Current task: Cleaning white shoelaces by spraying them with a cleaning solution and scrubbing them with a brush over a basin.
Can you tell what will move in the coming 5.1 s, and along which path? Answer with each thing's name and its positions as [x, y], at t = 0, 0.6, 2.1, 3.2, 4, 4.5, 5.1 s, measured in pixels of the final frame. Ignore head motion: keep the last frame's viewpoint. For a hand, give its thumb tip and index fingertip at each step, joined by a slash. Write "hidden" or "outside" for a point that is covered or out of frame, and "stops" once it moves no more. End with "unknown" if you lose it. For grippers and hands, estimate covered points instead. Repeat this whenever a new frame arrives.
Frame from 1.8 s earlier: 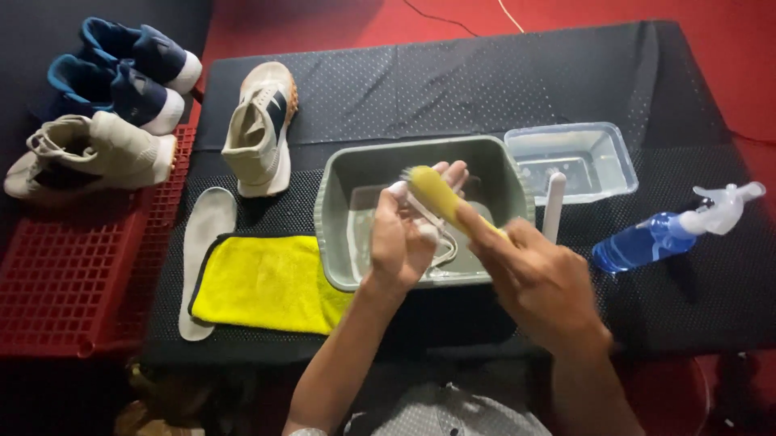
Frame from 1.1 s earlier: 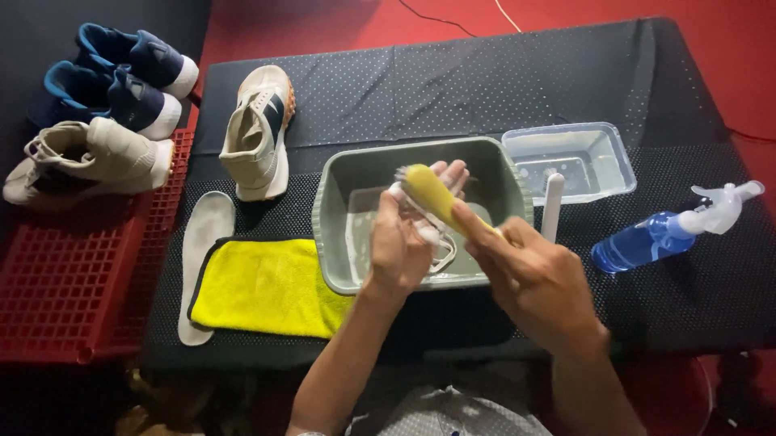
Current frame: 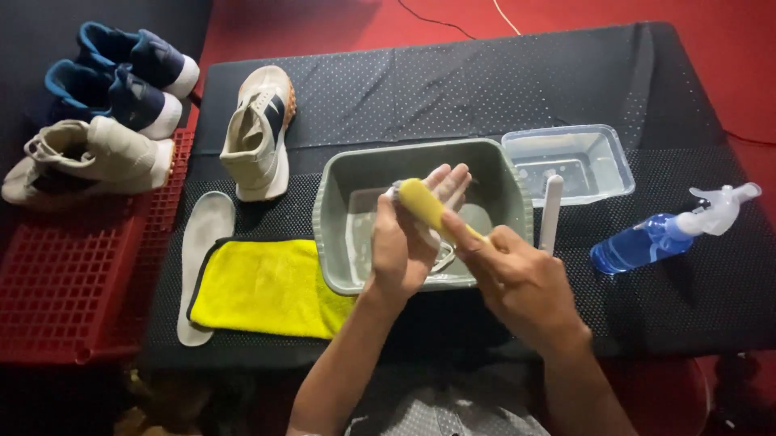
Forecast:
yellow scrub brush: [439, 217] [439, 226] [457, 235] [463, 237] [436, 223] [440, 227] [433, 212]
white shoelaces: [439, 247] [427, 247] [425, 240] [426, 239] [430, 246] [431, 249] [437, 250]
left hand: [390, 186]/[448, 166] [381, 181]/[417, 154] [380, 178]/[417, 155] [381, 183]/[418, 161] [379, 180]/[418, 153] [378, 181]/[426, 157] [374, 181]/[430, 156]
right hand: [467, 255]/[448, 216] [465, 266]/[446, 225] [477, 276]/[461, 233] [486, 279]/[471, 234] [464, 261]/[446, 219] [466, 264]/[447, 223] [458, 254]/[445, 211]

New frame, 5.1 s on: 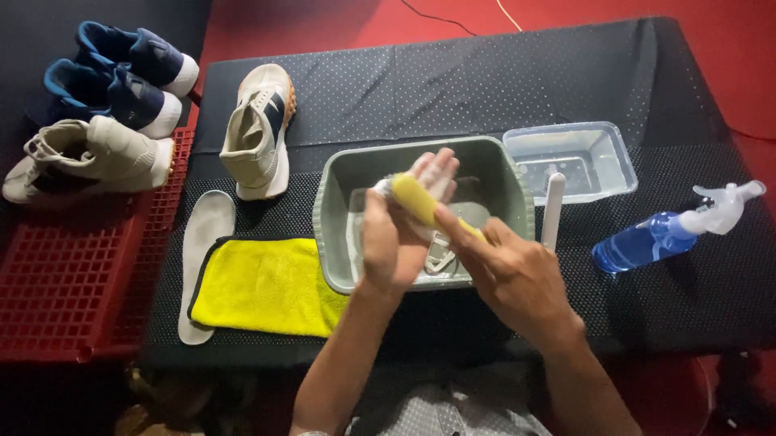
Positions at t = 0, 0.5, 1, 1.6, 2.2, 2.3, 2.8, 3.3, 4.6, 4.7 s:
yellow scrub brush: [433, 210] [441, 225] [448, 225] [431, 208] [458, 232] [469, 226] [459, 237] [426, 212] [463, 237] [452, 210]
white shoelaces: [436, 248] [428, 245] [430, 241] [438, 248] [425, 236] [427, 232] [424, 239] [430, 249] [425, 239] [433, 233]
left hand: [374, 178]/[430, 153] [369, 177]/[416, 151] [382, 175]/[423, 150] [380, 180]/[436, 158] [371, 173]/[412, 149] [373, 174]/[413, 150] [375, 176]/[415, 154] [370, 184]/[426, 158] [374, 182]/[414, 159] [387, 188]/[436, 167]
right hand: [458, 252]/[445, 208] [468, 265]/[449, 224] [473, 267]/[455, 226] [459, 248]/[439, 209] [482, 270]/[466, 228] [493, 266]/[477, 225] [483, 277]/[467, 233] [452, 255]/[435, 214] [490, 278]/[470, 235] [475, 256]/[463, 214]

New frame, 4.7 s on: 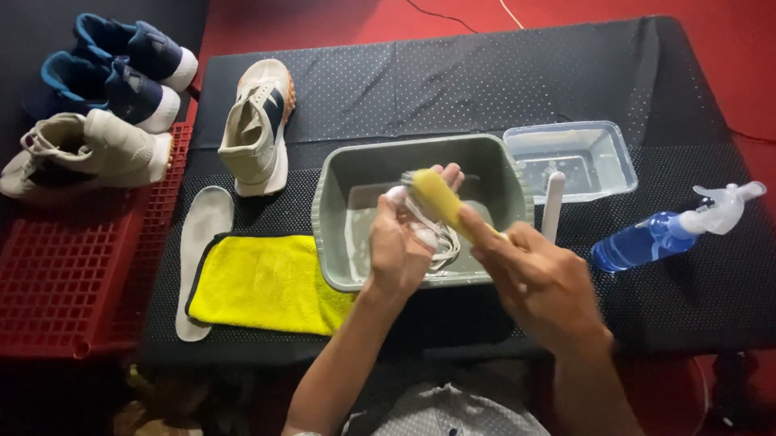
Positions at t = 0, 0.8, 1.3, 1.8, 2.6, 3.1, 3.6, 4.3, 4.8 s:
yellow scrub brush: [455, 211] [452, 233] [453, 234] [438, 223] [453, 210] [464, 220] [456, 207] [445, 227] [439, 208]
white shoelaces: [435, 234] [422, 242] [426, 244] [430, 249] [435, 234] [432, 233] [437, 231] [425, 244] [445, 243]
left hand: [389, 188]/[438, 167] [371, 175]/[415, 151] [380, 176]/[427, 152] [382, 177]/[422, 147] [388, 181]/[438, 158] [388, 185]/[430, 160] [400, 185]/[442, 162] [373, 169]/[415, 140] [404, 185]/[451, 164]
right hand: [477, 257]/[466, 215] [477, 276]/[460, 233] [477, 277]/[461, 232] [465, 264]/[448, 222] [477, 254]/[463, 212] [485, 262]/[475, 222] [477, 250]/[466, 210] [470, 267]/[451, 226] [465, 251]/[451, 209]

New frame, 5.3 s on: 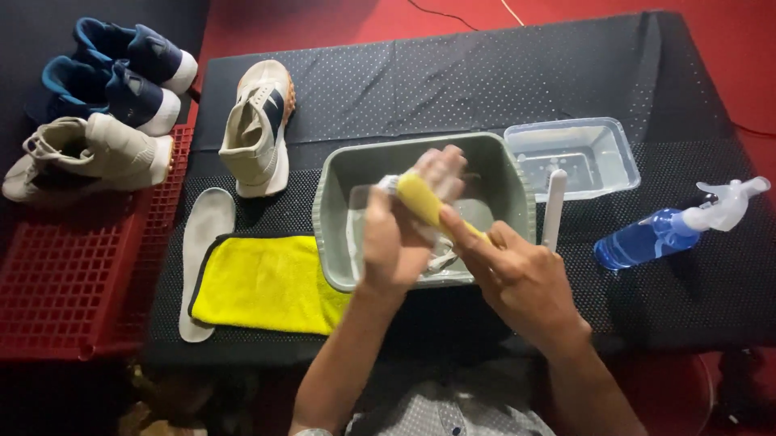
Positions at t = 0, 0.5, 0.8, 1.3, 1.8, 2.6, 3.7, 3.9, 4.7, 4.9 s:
yellow scrub brush: [438, 212] [448, 202] [460, 236] [468, 238] [455, 231] [478, 211] [470, 204] [445, 225] [466, 208] [439, 210]
white shoelaces: [439, 247] [440, 229] [425, 239] [427, 236] [430, 246] [435, 224] [437, 225] [433, 246] [434, 228] [441, 242]
left hand: [384, 175]/[437, 150] [395, 190]/[446, 165] [373, 183]/[412, 154] [375, 173]/[413, 142] [386, 175]/[423, 142] [398, 179]/[440, 154] [408, 184]/[457, 166] [384, 176]/[424, 145] [394, 180]/[432, 153] [387, 177]/[429, 146]
right hand: [463, 254]/[447, 212] [474, 245]/[459, 208] [485, 278]/[468, 234] [490, 282]/[474, 238] [476, 271]/[459, 231] [497, 260]/[492, 217] [489, 252]/[486, 210] [468, 269]/[452, 225] [486, 257]/[479, 213] [462, 251]/[449, 207]

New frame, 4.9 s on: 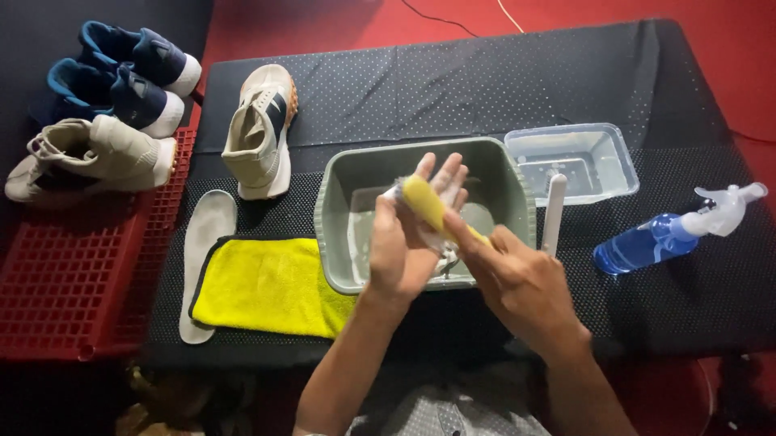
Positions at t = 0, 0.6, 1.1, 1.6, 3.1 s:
yellow scrub brush: [443, 217] [466, 241] [444, 224] [437, 224] [441, 205]
white shoelaces: [444, 248] [428, 243] [441, 253] [432, 251] [441, 233]
left hand: [391, 184]/[432, 154] [374, 176]/[408, 141] [391, 181]/[436, 155] [382, 178]/[419, 148] [407, 194]/[448, 174]
right hand: [465, 258]/[452, 214] [490, 283]/[473, 240] [469, 264]/[452, 223] [464, 263]/[447, 223] [464, 246]/[454, 202]

